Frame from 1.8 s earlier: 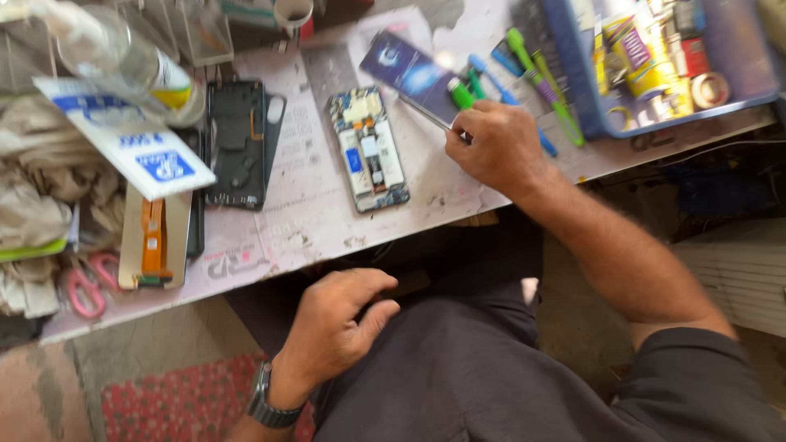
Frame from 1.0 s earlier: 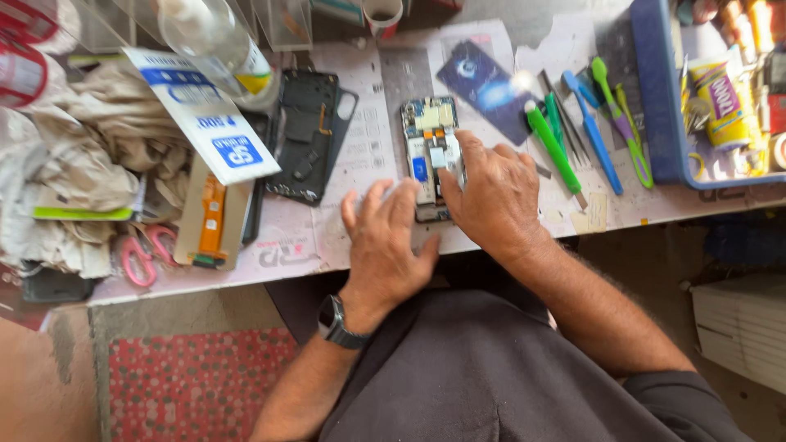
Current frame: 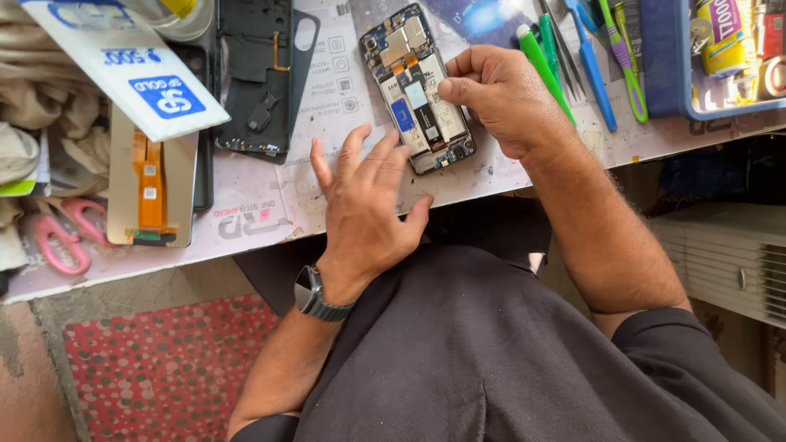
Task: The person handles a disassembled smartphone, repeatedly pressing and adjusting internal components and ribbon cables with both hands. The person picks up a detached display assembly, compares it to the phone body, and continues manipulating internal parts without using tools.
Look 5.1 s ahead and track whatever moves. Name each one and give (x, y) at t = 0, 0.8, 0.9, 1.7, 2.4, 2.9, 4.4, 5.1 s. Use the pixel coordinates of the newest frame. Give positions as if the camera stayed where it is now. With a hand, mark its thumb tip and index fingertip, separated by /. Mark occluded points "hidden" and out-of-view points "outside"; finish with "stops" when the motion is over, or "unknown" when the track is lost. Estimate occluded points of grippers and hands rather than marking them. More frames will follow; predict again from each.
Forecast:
opened smartphone with exposed battery: (416, 90) (417, 82) (414, 86) (401, 91) (399, 88) (400, 91) (429, 88) (479, 123)
left hand: (425, 196)/(402, 144) (422, 115)/(422, 90) (419, 118)/(418, 90) (423, 153)/(363, 64) (422, 154)/(359, 61) (413, 135)/(375, 65) (434, 99)/outside (496, 175)/(510, 66)
right hand: (442, 82)/(438, 74) (468, 122)/(448, 83) (463, 134)/(441, 87) (442, 149)/(427, 87) (455, 157)/(428, 80) (457, 158)/(426, 87) (442, 160)/(438, 49) (476, 181)/(501, 43)

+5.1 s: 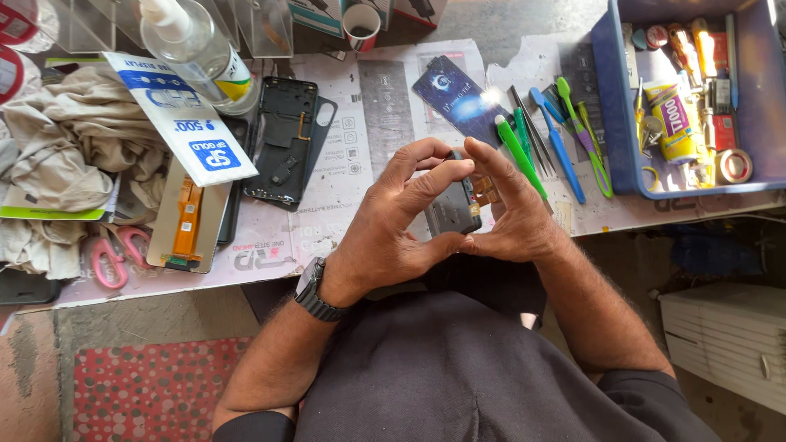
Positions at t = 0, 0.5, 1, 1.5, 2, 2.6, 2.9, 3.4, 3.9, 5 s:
opened smartphone with exposed battery: (454, 203) (457, 211) (451, 216) (449, 209) (449, 204) (451, 205) (453, 206) (457, 213) (469, 278) (465, 310)
left hand: (466, 244)/(468, 167) (472, 256)/(472, 185) (461, 256)/(453, 192) (461, 263)/(468, 230) (464, 260)/(457, 229) (470, 258)/(456, 227) (473, 262)/(465, 229) (487, 238)/(466, 192) (453, 264)/(434, 211) (446, 286)/(426, 251)
right hand: (456, 248)/(473, 145) (456, 257)/(470, 155) (453, 252)/(466, 159) (457, 246)/(456, 162) (450, 250)/(459, 158) (452, 248)/(464, 156) (454, 254)/(470, 156) (471, 252)/(466, 134) (483, 273)/(441, 201) (460, 296)/(431, 246)

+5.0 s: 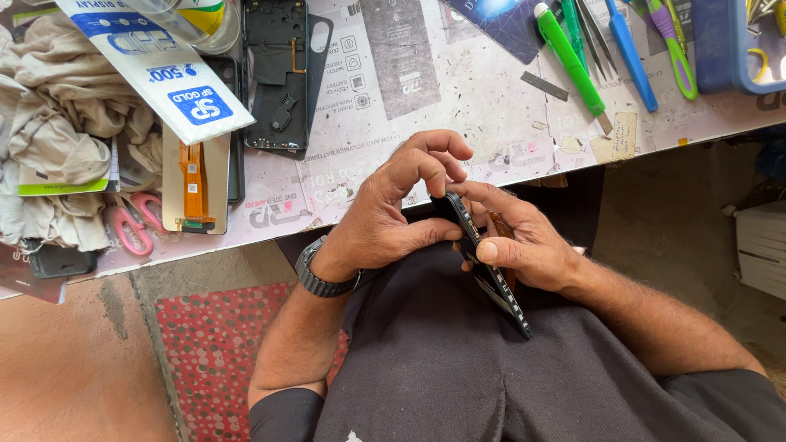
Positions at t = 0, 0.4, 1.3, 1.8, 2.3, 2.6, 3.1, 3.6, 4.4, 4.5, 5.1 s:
opened smartphone with exposed battery: (488, 264) (487, 261) (484, 266) (486, 260) (463, 184) (454, 165) (459, 175) (465, 166) (466, 164) (467, 166) (481, 182)
left hand: (464, 240)/(437, 201) (468, 234)/(443, 196) (464, 245)/(443, 204) (465, 254)/(436, 199) (453, 206)/(430, 112) (458, 205)/(418, 94) (455, 218)/(446, 110) (461, 214)/(459, 137) (464, 209)/(462, 126) (467, 208)/(456, 120) (482, 222)/(490, 156)
right hand: (481, 249)/(450, 189) (487, 248)/(457, 182) (480, 253)/(451, 183) (473, 252)/(459, 170) (462, 217)/(471, 102) (455, 220)/(456, 97) (463, 223)/(451, 126) (469, 217)/(488, 101) (460, 213)/(475, 95) (464, 210)/(471, 95) (477, 219)/(484, 120)

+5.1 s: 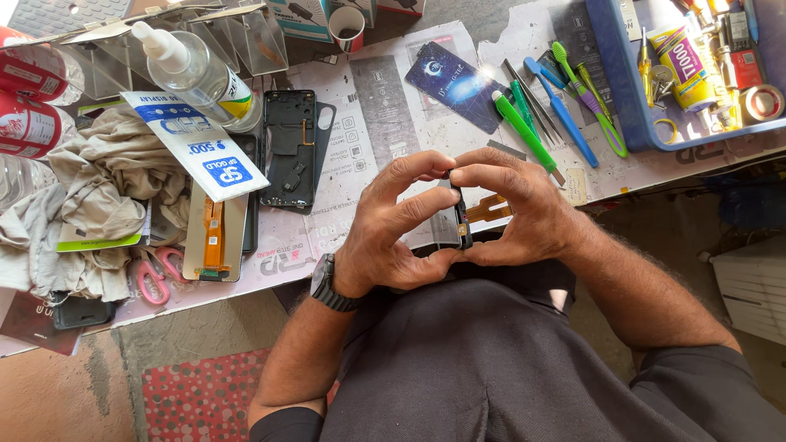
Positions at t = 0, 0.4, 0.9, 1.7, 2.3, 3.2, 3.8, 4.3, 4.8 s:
opened smartphone with exposed battery: (456, 217) (456, 222) (453, 221) (447, 222) (452, 222) (450, 218) (404, 191) (349, 186) (350, 186)
left hand: (460, 250)/(457, 194) (459, 256)/(457, 200) (453, 253)/(453, 193) (449, 251)/(446, 196) (456, 257)/(450, 206) (444, 267)/(428, 188) (412, 272)/(399, 189) (359, 271)/(359, 170) (349, 267)/(355, 166)
right hand: (458, 251)/(452, 171) (453, 252)/(455, 179) (454, 253)/(453, 177) (439, 248)/(441, 177) (448, 247)/(455, 185) (440, 252)/(456, 181) (401, 208)/(402, 122) (329, 192)/(333, 101) (325, 187)/(332, 87)

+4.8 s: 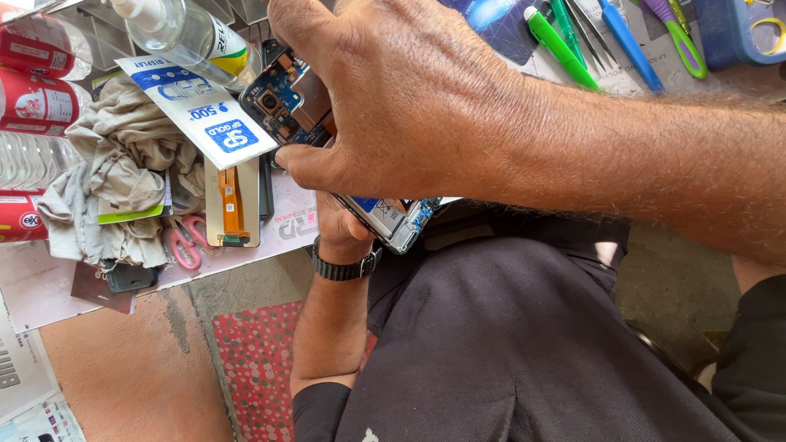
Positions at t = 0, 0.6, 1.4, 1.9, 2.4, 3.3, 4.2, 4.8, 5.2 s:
opened smartphone with exposed battery: (341, 150) (346, 152) (318, 153) (329, 154) (343, 146) (344, 145) (341, 136) (339, 135) (365, 108)
left hand: (352, 238)/(361, 119) (344, 224)/(364, 118) (321, 245)/(369, 129) (331, 239)/(367, 125) (337, 227)/(375, 129) (325, 229)/(375, 123) (337, 221)/(371, 112) (330, 215)/(374, 111) (373, 179)/(373, 109)
right hand: (299, 160)/(284, 35) (302, 154)/(292, 34) (426, 215)/(416, 198) (433, 228)/(410, 200) (440, 223)/(418, 202) (439, 215)/(415, 207) (429, 189)/(422, 168) (427, 190)/(421, 176) (432, 164)/(432, 154)

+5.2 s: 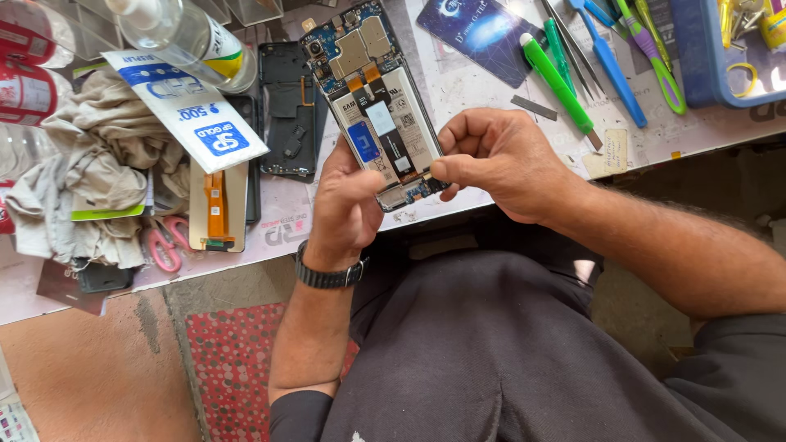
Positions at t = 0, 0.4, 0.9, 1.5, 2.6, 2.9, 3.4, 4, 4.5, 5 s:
opened smartphone with exposed battery: (375, 107) (379, 108) (394, 110) (400, 111) (417, 111) (407, 131) (399, 119) (373, 142) (371, 150) (371, 148)
left hand: (380, 176)/(381, 110) (424, 172)/(383, 116) (423, 180)/(391, 106) (426, 186)/(387, 102) (408, 164)/(402, 109) (365, 154)/(412, 109) (391, 149)/(392, 126) (327, 173)/(380, 93) (338, 185)/(381, 113) (349, 194)/(383, 114)
right hand: (437, 165)/(436, 157) (436, 168)/(437, 158) (440, 178)/(437, 165) (444, 172)/(433, 167) (464, 158)/(447, 162) (466, 160)/(445, 173) (455, 153)/(444, 124) (447, 240)/(440, 182) (441, 234)/(441, 205) (436, 229)/(449, 196)

